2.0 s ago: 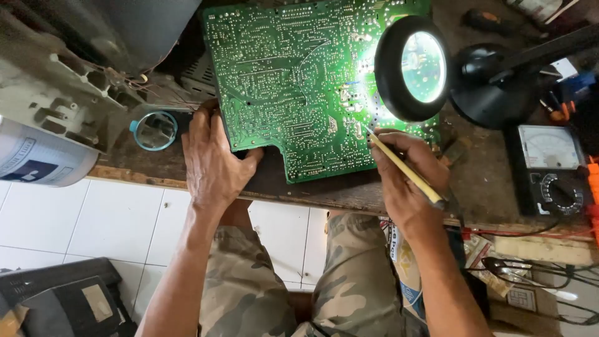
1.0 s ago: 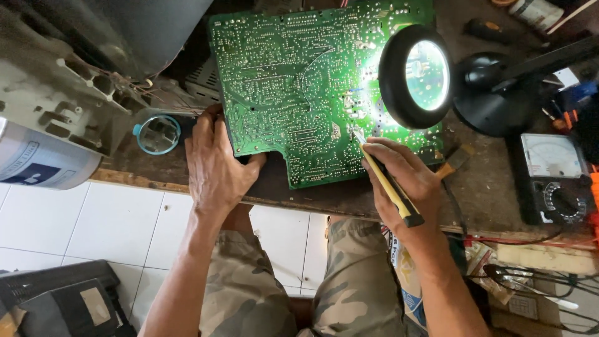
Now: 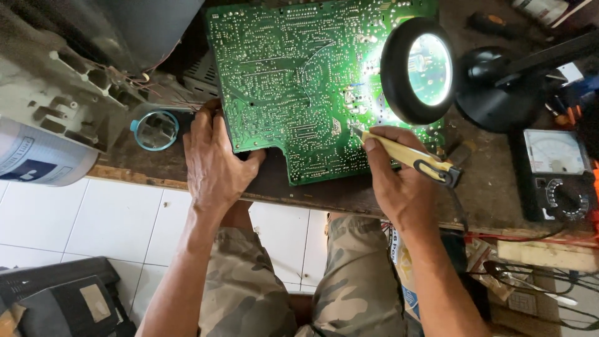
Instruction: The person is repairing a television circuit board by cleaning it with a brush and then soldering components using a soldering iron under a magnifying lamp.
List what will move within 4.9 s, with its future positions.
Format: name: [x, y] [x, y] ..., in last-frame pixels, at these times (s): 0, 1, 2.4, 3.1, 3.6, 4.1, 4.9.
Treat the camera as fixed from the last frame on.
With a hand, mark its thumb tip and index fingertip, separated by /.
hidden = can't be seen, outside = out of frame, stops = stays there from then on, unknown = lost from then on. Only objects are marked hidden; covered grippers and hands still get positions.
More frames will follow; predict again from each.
yellow utility knife: [408, 156] [409, 157] [421, 149] [492, 198] [506, 182] [495, 171] [497, 162]
right hand: [371, 140]/[372, 129] [370, 140]/[370, 133] [375, 139]/[375, 129] [466, 173]/[492, 156] [485, 163]/[505, 151] [478, 167]/[501, 142] [480, 158]/[492, 151]

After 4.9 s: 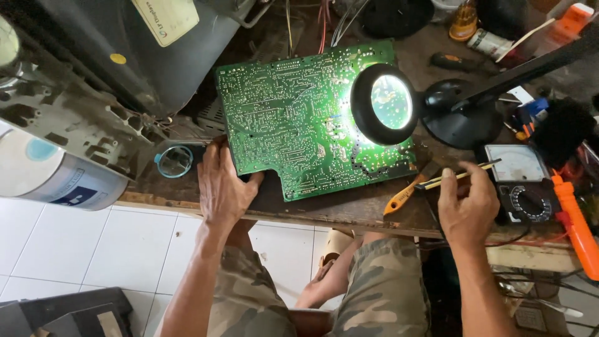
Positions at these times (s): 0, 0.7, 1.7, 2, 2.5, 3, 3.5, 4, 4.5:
yellow utility knife: [459, 175] [472, 157] [465, 183] [463, 191] stops
orange-handled brush: [409, 191] [409, 191] [461, 163] [346, 122] [327, 133] [339, 134] [345, 132] [346, 132] [350, 141]
right hand: [449, 173]/[460, 167] [440, 191]/[428, 163] [428, 172]/[428, 168] [331, 140]/[332, 140] [319, 150]/[328, 160] [330, 147]/[334, 157] [330, 142]/[340, 146] [332, 137]/[337, 140] [331, 146]/[336, 148]

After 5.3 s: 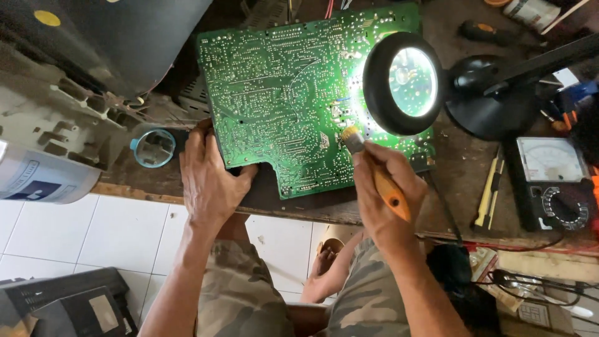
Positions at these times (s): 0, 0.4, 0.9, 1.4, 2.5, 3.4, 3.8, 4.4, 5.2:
orange-handled brush: [377, 175] [381, 177] [365, 206] [353, 240] [393, 174] [421, 183] [441, 197] [420, 219] [422, 200]
right hand: [352, 157]/[357, 147] [358, 161]/[361, 152] [339, 197]/[341, 190] [327, 235]/[324, 224] [365, 162]/[364, 164] [391, 166]/[392, 157] [409, 182]/[410, 173] [400, 202]/[402, 193] [408, 183]/[398, 180]

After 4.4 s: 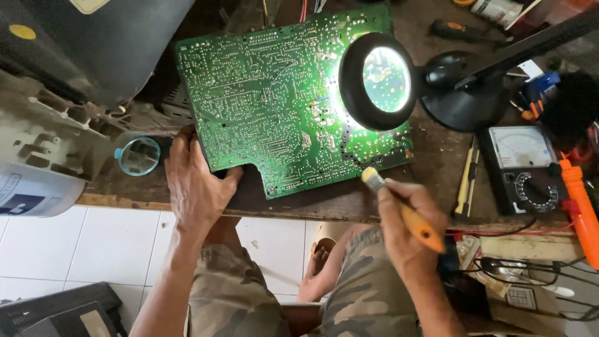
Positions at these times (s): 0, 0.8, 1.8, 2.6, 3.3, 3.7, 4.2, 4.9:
orange-handled brush: [402, 209] [403, 191] stops
right hand: [382, 194]/[385, 185] [389, 176]/[381, 173] stops

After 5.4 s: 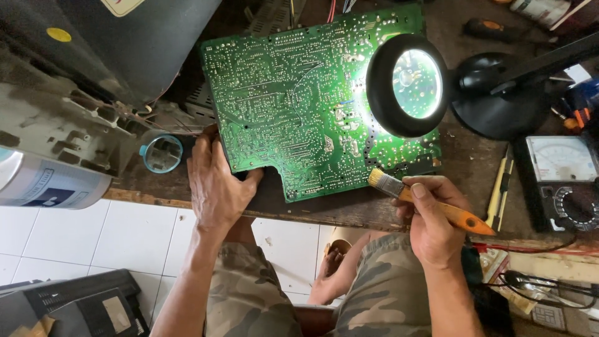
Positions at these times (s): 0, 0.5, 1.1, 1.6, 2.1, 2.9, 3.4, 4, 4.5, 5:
left hand: [256, 166]/[225, 139] [257, 166]/[226, 138] [254, 167]/[226, 139] [254, 168]/[224, 140] [254, 168]/[225, 140] [256, 167]/[226, 138] [268, 170]/[227, 135] [253, 170]/[208, 135] [246, 134]/[208, 103] [233, 99]/[210, 85]
right hand: [415, 188]/[408, 183] [417, 187]/[409, 183] [416, 188]/[408, 182] [417, 189]/[409, 182] [416, 187]/[408, 183] [416, 183]/[408, 180] [421, 181]/[412, 182] [421, 182]/[412, 181] [423, 179]/[411, 181] [426, 177]/[411, 179]

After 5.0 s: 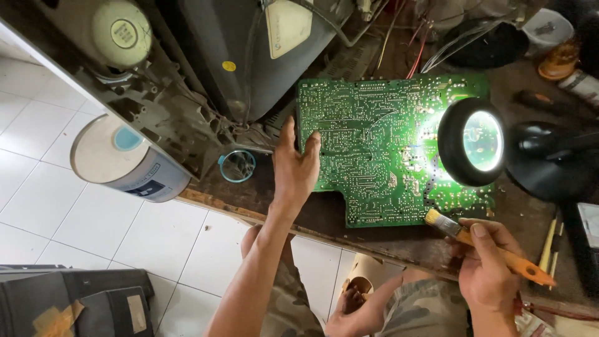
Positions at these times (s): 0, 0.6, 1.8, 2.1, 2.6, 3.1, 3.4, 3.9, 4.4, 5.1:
orange-handled brush: [489, 247] [490, 246] [504, 261] [486, 248] [478, 249] stops
blue and yellow solder spool: [295, 199] [295, 199] [295, 199] [286, 202] [257, 225] [273, 212] [274, 210] [284, 186] [298, 151] [301, 144]
left hand: [315, 133]/[291, 118] [323, 127]/[289, 110] [297, 215]/[272, 177] [298, 204]/[280, 177] [270, 208]/[269, 205] [283, 199]/[280, 197] [286, 193]/[285, 191] [298, 167]/[297, 168] [314, 137]/[311, 138] [315, 134]/[310, 136]
right hand: [480, 226]/[463, 226] [481, 225]/[466, 224] [489, 249]/[512, 237] [485, 255]/[504, 235] [496, 261]/[513, 238] [375, 300]/[375, 293] [376, 318]/[375, 305] [551, 336]/[543, 318] [593, 269]/[583, 247] [398, 165]/[398, 159]

